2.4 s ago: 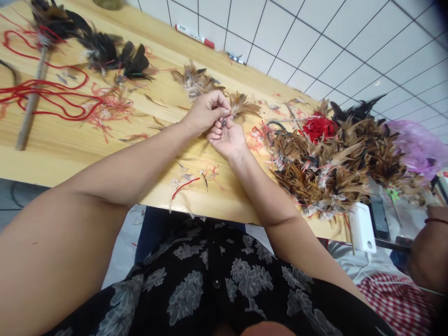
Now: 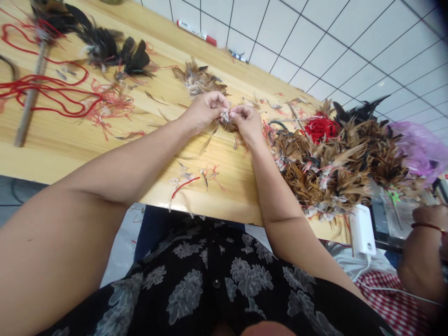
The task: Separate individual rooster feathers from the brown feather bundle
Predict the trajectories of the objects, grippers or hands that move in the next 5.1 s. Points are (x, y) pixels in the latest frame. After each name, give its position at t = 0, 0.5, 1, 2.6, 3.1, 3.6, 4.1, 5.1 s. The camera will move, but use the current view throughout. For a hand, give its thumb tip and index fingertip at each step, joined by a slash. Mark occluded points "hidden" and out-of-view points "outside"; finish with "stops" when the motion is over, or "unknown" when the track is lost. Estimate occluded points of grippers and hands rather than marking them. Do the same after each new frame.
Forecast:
small brown feather bundle: (227, 119) (229, 120) (231, 117) (228, 122) (227, 128) (223, 130) (226, 125) (235, 118)
left hand: (232, 113)/(223, 107) (229, 116)/(225, 110) (231, 112)/(223, 108) (231, 117)/(228, 110) (230, 124)/(225, 115) (230, 124)/(228, 117) (227, 127)/(224, 117) (226, 135)/(225, 134)
right hand: (219, 106)/(229, 115) (226, 116)/(228, 117) (230, 114)/(229, 114) (224, 121)/(225, 123) (226, 123)/(228, 125) (225, 132)/(225, 132) (224, 125)/(227, 128) (229, 124)/(226, 125)

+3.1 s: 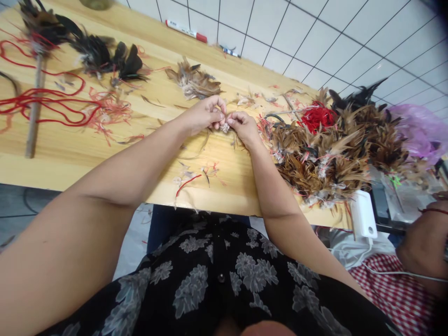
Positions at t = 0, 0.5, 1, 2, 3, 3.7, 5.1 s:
small brown feather bundle: (224, 125) (220, 128) (223, 122) (231, 114) (228, 115) (229, 115) (230, 111)
left hand: (227, 120)/(221, 112) (227, 121)/(225, 114) (224, 123)/(220, 114) (224, 132)/(223, 131) (229, 127)/(225, 127) (229, 132)/(225, 126) (225, 129)/(230, 126)

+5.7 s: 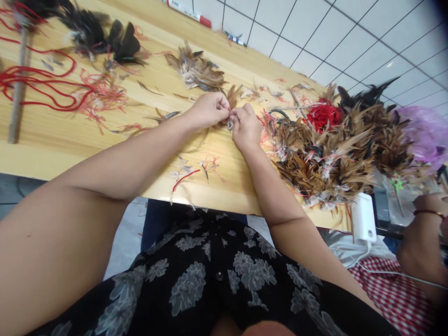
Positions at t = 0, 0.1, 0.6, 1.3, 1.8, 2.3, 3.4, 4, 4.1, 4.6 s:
small brown feather bundle: (232, 105) (231, 103) (233, 103) (231, 116) (236, 110) (237, 109) (233, 116) (230, 116) stops
left hand: (226, 117)/(228, 114) (226, 116)/(227, 112) (232, 122)/(227, 111) (226, 122)/(231, 114) (226, 122)/(228, 117) (229, 119)/(229, 116) (231, 117)/(224, 112) (233, 114)/(224, 109) (233, 114)/(224, 109) (237, 113)/(227, 107)
right hand: (228, 116)/(226, 117) (226, 116)/(225, 117) (227, 110)/(229, 112) (226, 118)/(227, 121) (228, 117)/(228, 118) (223, 113)/(227, 114) (232, 105)/(238, 113) (226, 110)/(236, 118) (223, 112)/(235, 118) (227, 112)/(234, 116)

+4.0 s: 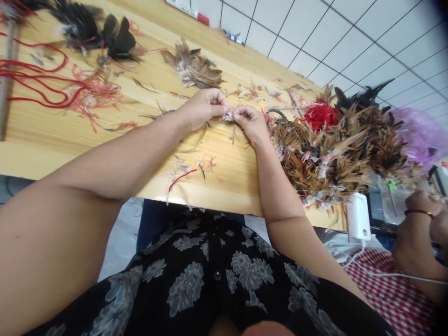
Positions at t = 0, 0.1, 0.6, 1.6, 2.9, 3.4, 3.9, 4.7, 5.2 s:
small brown feather bundle: (228, 115) (228, 115) (228, 117) (227, 113) (230, 109) (224, 121) (240, 92) (247, 85) (399, 142)
left hand: (230, 113)/(222, 108) (231, 114)/(221, 107) (234, 112)/(224, 106) (238, 109)/(221, 103) (238, 104)/(219, 100) (233, 117)/(224, 116) (234, 117)/(222, 102) (227, 118)/(230, 104) (222, 114)/(221, 104)
right hand: (223, 109)/(234, 117) (221, 111)/(233, 117) (225, 111)/(232, 115) (214, 124)/(228, 125) (227, 108)/(237, 127) (217, 109)/(227, 126) (223, 104)/(229, 111) (225, 107)/(237, 110) (348, 152)/(343, 166)

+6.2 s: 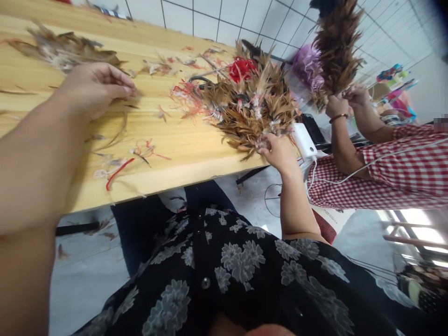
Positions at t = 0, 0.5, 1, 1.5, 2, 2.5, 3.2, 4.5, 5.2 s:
small brown feather bundle: (258, 133) (258, 133) (273, 128) hidden hidden hidden hidden hidden hidden
small brown feather bundle: (70, 51) (70, 51) (70, 51) (70, 51) (70, 51) (70, 51) (70, 51) (70, 51) (92, 48)
left hand: (141, 93)/(129, 88) (143, 96)/(130, 88) (136, 101)/(131, 91) (132, 101)/(138, 96) (139, 99)/(132, 94) unknown
right hand: (262, 150)/(261, 140) (258, 146)/(251, 145) (265, 142)/(268, 142) (273, 140)/(278, 137) (281, 136)/(296, 121) (180, 105)/(172, 98) (169, 114)/(163, 104) (166, 114)/(156, 112) (170, 111)/(165, 117)

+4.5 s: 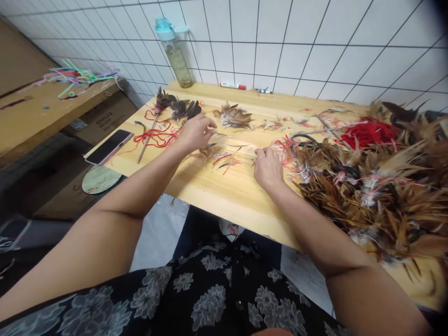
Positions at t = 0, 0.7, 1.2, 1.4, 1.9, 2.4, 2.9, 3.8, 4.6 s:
small brown feather bundle: (234, 117) (240, 115) (242, 115) (242, 119) (243, 119) (241, 118) (239, 118) (237, 114) (238, 118)
left hand: (210, 132)/(212, 130) (231, 121)/(229, 119) (240, 128)/(233, 126) (239, 133)/(233, 129) (237, 126)/(232, 125) (242, 130)/(234, 129) (244, 117)/(231, 123) (240, 127)/(232, 122) (241, 131)/(235, 127)
right hand: (257, 159)/(253, 154) (262, 157)/(256, 159) (240, 126)/(242, 130) (240, 128)/(244, 131) (245, 127)/(250, 129) (240, 128)/(243, 131) (242, 118)/(248, 128) (234, 123)/(238, 129) (255, 109)/(258, 126)

